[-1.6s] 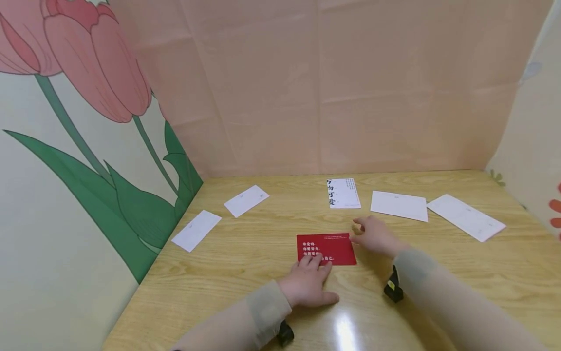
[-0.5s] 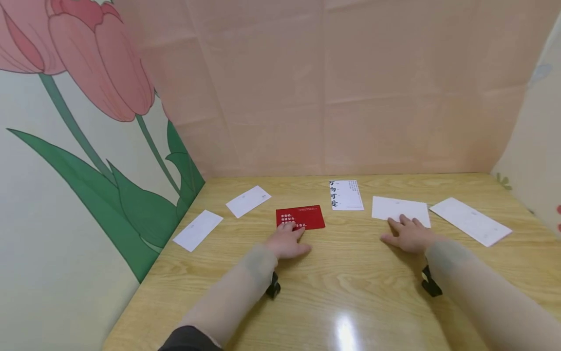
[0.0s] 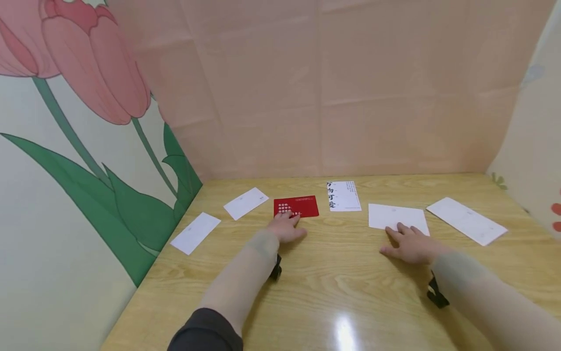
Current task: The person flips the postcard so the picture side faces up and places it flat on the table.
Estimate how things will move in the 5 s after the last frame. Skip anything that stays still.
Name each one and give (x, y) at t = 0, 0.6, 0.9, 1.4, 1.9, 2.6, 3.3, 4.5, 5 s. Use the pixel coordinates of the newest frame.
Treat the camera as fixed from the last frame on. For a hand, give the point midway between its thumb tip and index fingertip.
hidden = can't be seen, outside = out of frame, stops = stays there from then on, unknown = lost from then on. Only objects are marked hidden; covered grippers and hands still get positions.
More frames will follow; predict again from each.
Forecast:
blue postcard with white back: (398, 219) (397, 241) (386, 255) (359, 262) (339, 263) (331, 270) stops
right hand: (394, 240) (394, 272) (386, 291) (359, 301) (336, 300) (336, 303) (360, 269) (360, 265) (361, 264)

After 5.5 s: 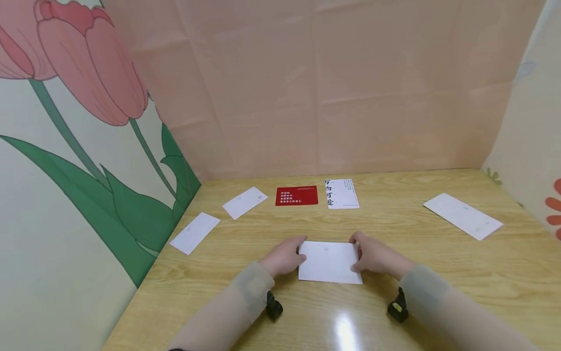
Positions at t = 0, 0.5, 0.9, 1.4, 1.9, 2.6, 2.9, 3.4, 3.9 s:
blue postcard with white back: (330, 262) (328, 252) (328, 246) (328, 244) (329, 239) (330, 238) (328, 237) (325, 239) (326, 243)
left hand: (318, 247) (313, 240) (313, 241) (311, 240) (307, 233) (316, 237) (315, 238) (314, 240) (314, 243)
right hand: (360, 257) (361, 245) (362, 244) (365, 244) (364, 240) (369, 240) (369, 238) (365, 236) (362, 239)

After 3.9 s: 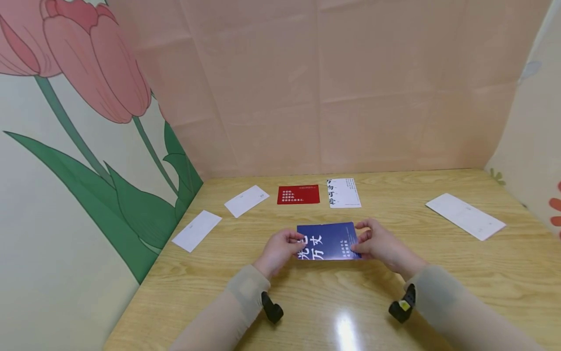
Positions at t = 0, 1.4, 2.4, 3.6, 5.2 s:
blue postcard with white back: (328, 242) (330, 248) (330, 253) (349, 257) (384, 251)
red postcard with two lines of large text and white back: (247, 201) (247, 201) (247, 201) (247, 201) (254, 213)
left hand: (316, 242) (316, 243) (317, 245) (288, 225) (267, 232)
right hand: (363, 238) (360, 242) (358, 257) (379, 272) (412, 272)

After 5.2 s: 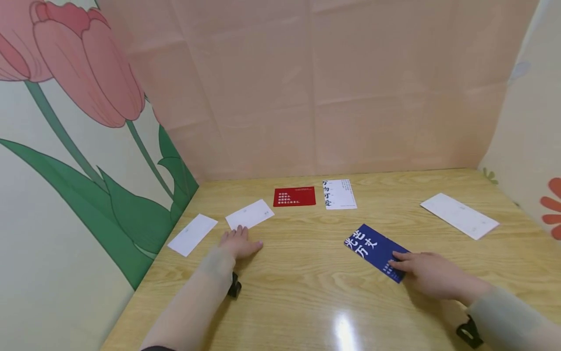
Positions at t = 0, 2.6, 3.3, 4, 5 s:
blue postcard with white back: (380, 252) hidden (381, 197) stops
red postcard with two lines of large text and white back: (250, 215) hidden hidden (322, 262) (321, 262)

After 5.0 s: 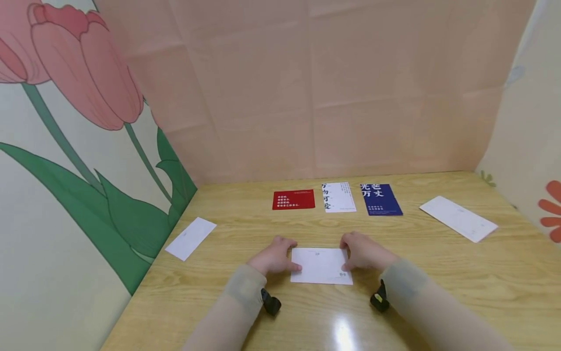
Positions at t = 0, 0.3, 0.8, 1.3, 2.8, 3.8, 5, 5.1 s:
red postcard with two lines of large text and white back: (321, 265) (321, 266) (321, 266) (321, 266) (321, 265) (323, 256) (326, 243) (326, 243)
left hand: (310, 257) (310, 259) (310, 261) (309, 260) (311, 257) (308, 245) (309, 239) (309, 239)
right hand: (351, 260) (351, 260) (351, 260) (351, 261) (352, 259) (353, 247) (358, 236) (359, 237)

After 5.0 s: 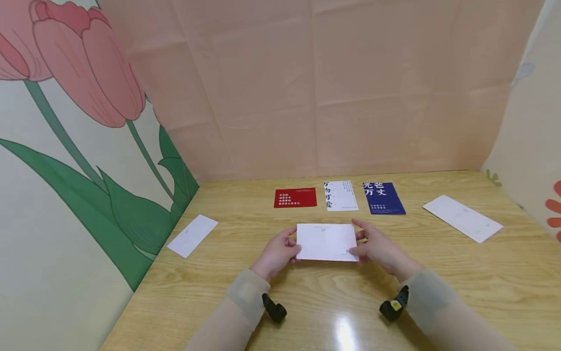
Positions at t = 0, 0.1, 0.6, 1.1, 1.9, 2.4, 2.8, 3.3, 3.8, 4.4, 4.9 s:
right hand: (360, 236) (360, 236) (363, 234) (363, 238) (365, 239) (367, 234) (363, 230) (361, 236) (359, 240) (358, 244) (359, 247)

